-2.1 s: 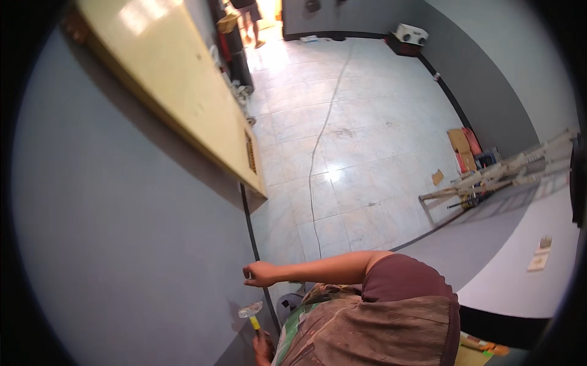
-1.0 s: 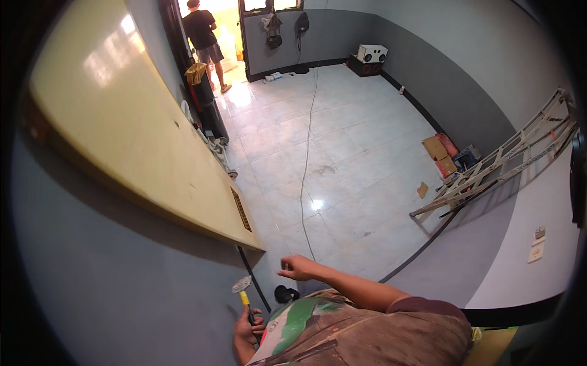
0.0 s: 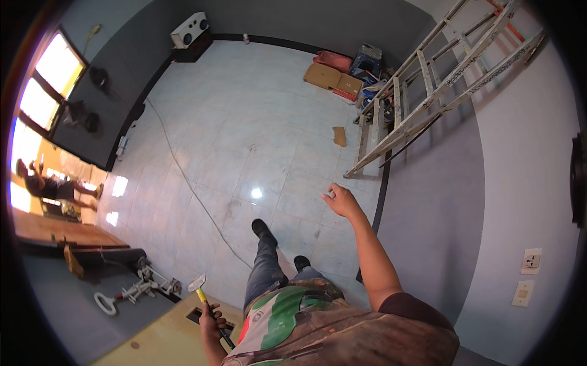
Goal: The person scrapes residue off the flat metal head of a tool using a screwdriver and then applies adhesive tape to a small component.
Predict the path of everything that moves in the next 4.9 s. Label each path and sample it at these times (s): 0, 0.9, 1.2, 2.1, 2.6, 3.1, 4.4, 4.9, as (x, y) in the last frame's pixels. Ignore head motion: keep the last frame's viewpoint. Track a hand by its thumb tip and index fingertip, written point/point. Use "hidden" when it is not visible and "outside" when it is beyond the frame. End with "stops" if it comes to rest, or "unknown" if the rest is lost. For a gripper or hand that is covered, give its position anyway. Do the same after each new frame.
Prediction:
long scraper with black and yellow handle: (201, 296) (215, 105) (191, 126) (262, 18) (277, 24) (284, 20) outside outside
black-handled screwdriver: hidden hidden hidden (366, 40) (365, 48) (364, 46) outside outside
left hand: (202, 301)/(216, 306) (210, 110)/(209, 122) (196, 125)/(193, 141) (261, 18)/(257, 25) (282, 32)/(281, 34) (289, 27)/(288, 29) outside outside
right hand: (322, 197)/(330, 192) (310, 175)/(314, 182) (303, 98)/(308, 103) (343, 74)/(338, 79) (364, 55)/(361, 56) (359, 53)/(358, 56) outside outside

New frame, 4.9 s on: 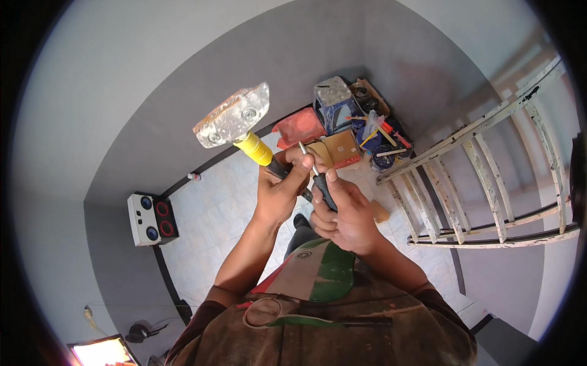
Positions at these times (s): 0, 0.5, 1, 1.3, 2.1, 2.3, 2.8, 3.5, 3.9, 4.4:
long scraper with black and yellow handle: (256, 150) (106, 143) (189, 120) (286, 158) (285, 168) (288, 185) (284, 171) (305, 198) (308, 199) (334, 206)
black-handled screwdriver: (322, 186) (353, 214) (331, 174) (353, 214) (369, 229) (482, 165) (353, 250) (352, 289) (343, 291) (359, 290)
metal screwdriver shaft: (308, 157) (181, 133) (257, 157) (319, 189) (328, 200) (327, 204) (324, 189) (339, 234) (340, 236) (355, 239)
rusty scraper blade: (223, 106) (249, 102) (277, 99) (300, 97) (289, 102) (296, 129) (281, 101) (334, 130) (341, 131) (392, 156)
left hand: (306, 158)/(313, 163) (154, 107)/(171, 102) (247, 122)/(263, 127) (322, 196)/(318, 192) (330, 204)/(329, 203) (330, 209)/(329, 212) (324, 197)/(327, 200) (338, 246)/(337, 242) (339, 246)/(337, 243) (355, 254)/(347, 246)
right hand: (330, 172)/(319, 199) (335, 213)/(339, 203) (326, 165)/(326, 161) (342, 195)/(330, 174) (335, 193)/(337, 193) (446, 135)/(442, 144) (357, 204)/(340, 190) (361, 244)/(358, 226) (360, 242)/(360, 224) (374, 243)/(371, 222)

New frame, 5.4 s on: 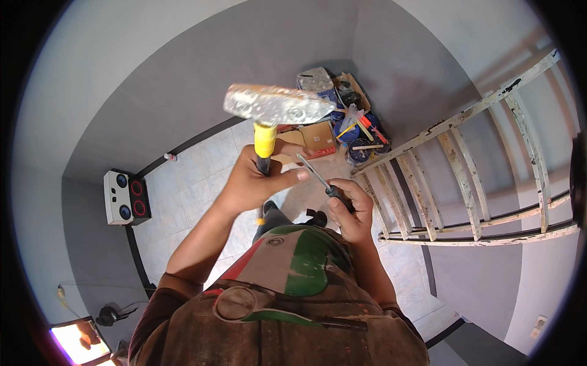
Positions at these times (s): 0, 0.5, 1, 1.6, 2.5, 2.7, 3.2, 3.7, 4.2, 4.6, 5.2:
long scraper with black and yellow handle: (265, 141) (278, 133) (274, 122) (265, 158) (270, 153) (266, 151) (263, 154) (248, 169) (255, 172) (257, 161) (279, 163)
black-handled screwdriver: (335, 193) (325, 184) (362, 185) (343, 177) (334, 161) (335, 162) (327, 172) (319, 186) (327, 183) (330, 169) (315, 182)
metal screwdriver shaft: (313, 171) (309, 163) (353, 154) (324, 144) (314, 135) (316, 136) (307, 145) (297, 157) (307, 163) (305, 150) (302, 171)
rusty scraper blade: (273, 90) (291, 77) (292, 68) (285, 110) (268, 102) (268, 100) (258, 112) (259, 130) hidden hidden hidden
left hand: (300, 170)/(301, 165) (312, 172)/(309, 170) (271, 141)/(290, 123) (266, 178)/(265, 140) (260, 149)/(286, 155) (248, 139)/(282, 165) (249, 149)/(280, 140) (261, 157)/(279, 136) (279, 158)/(288, 135) (279, 148)/(287, 128) (293, 159)/(299, 138)
right hand: (331, 201)/(329, 184) (321, 191)/(330, 186) (358, 193)/(365, 156) (345, 193)/(338, 155) (337, 171)/(321, 154) (338, 171)/(321, 155) (331, 182)/(314, 169) (328, 186)/(301, 190) (331, 186)/(318, 201) (323, 171)/(332, 183) (315, 162)/(315, 184)

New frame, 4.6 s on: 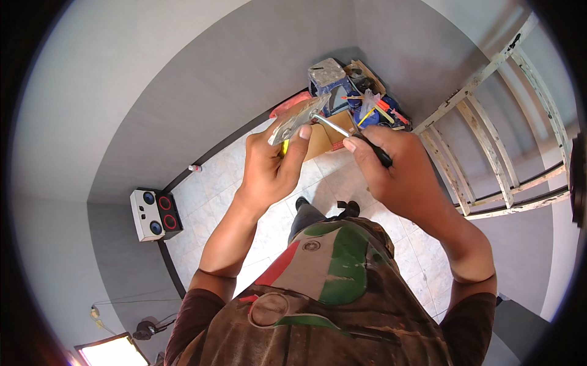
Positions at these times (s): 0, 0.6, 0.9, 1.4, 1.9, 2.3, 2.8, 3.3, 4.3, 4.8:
long scraper with black and yellow handle: (286, 145) (307, 148) (313, 175) (310, 151) (282, 143) (260, 132) (255, 134) (247, 137) (262, 126) (295, 175)
black-handled screwdriver: (360, 141) (346, 162) (342, 179) (333, 151) (310, 133) (321, 117) (274, 134) (267, 140) (289, 135) (318, 185)
metal screwdriver shaft: (332, 125) (331, 153) (334, 170) (323, 148) (301, 128) (303, 109) (255, 124) (248, 131) (272, 130) (307, 181)
left hand: (306, 128)/(310, 110) (320, 143)/(323, 121) (323, 173)/(326, 157) (315, 150)/(312, 147) (292, 135)/(293, 140) (245, 115)/(270, 138) (214, 121)/(272, 134) (213, 126)/(266, 119) (259, 127)/(276, 117) (298, 175)/(298, 158)
right hand: (353, 143)/(363, 155) (342, 142)/(345, 164) (337, 175)/(345, 192) (328, 152)/(339, 153) (316, 140)/(314, 130) (312, 121)/(313, 120) (268, 130)/(266, 145) (265, 134)/(263, 154) (281, 129)/(291, 146) (305, 178)/(315, 189)

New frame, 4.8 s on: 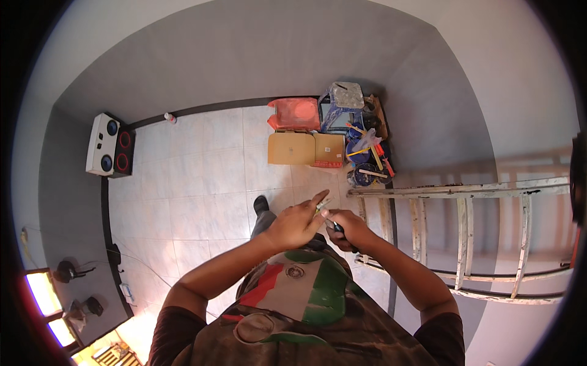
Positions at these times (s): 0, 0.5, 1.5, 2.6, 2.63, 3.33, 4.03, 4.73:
long scraper with black and yellow handle: (318, 208) (289, 206) (269, 155) (193, 130) (191, 129) (176, 140) (159, 146) (148, 253)
black-handled screwdriver: (337, 227) (315, 214) (293, 155) (212, 130) (208, 129) (186, 138) (186, 148) (133, 205)
metal screwdriver shaft: (327, 218) (304, 195) (286, 149) (204, 119) (201, 118) (177, 130) (175, 139) (121, 207)
left hand: (326, 211)/(325, 190) (296, 187)/(306, 203) (274, 137)/(267, 162) (188, 106)/(191, 142) (183, 105)/(189, 142) (171, 113)/(175, 152) (152, 122)/(158, 159) (132, 233)/(152, 264)
right hand: (327, 215)/(331, 228) (310, 198)/(316, 227) (288, 152)/(301, 166) (211, 130)/(208, 133) (207, 130)/(203, 135) (184, 136)/(180, 149) (182, 156)/(182, 138) (131, 223)/(127, 216)

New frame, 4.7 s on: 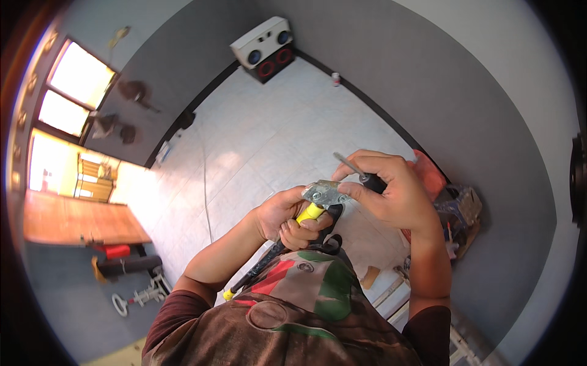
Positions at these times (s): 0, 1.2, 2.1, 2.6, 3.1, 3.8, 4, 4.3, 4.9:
long scraper with black and yellow handle: (310, 213) (120, 185) (116, 186) (99, 186) (88, 183) (82, 185) (81, 185) (83, 183) (84, 173)
black-handled screwdriver: (367, 179) (167, 111) (123, 116) (108, 119) (105, 103) (105, 99) (106, 97) (110, 97) (90, 154)
metal screwdriver shaft: (347, 163) (164, 100) (120, 114) (106, 115) (104, 98) (104, 96) (105, 94) (109, 93) (91, 136)
rusty scraper blade: (328, 185) (163, 111) (122, 123) (106, 122) (102, 103) (104, 100) hidden hidden hidden
left hand: (313, 182)/(301, 223) (112, 179)/(123, 194) (113, 184)/(118, 186) (97, 181)/(100, 186) (86, 182)/(89, 184) (81, 183)/(83, 186) (80, 183)/(82, 186) (82, 179)/(83, 184) (87, 170)/(85, 172)
right hand: (344, 188)/(343, 176) (164, 108)/(164, 108) (121, 121)/(122, 120) (105, 120)/(107, 119) (102, 103)/(103, 103) (104, 100)/(105, 101) (105, 99)/(107, 99) (109, 99)/(111, 97) (90, 156)/(91, 154)

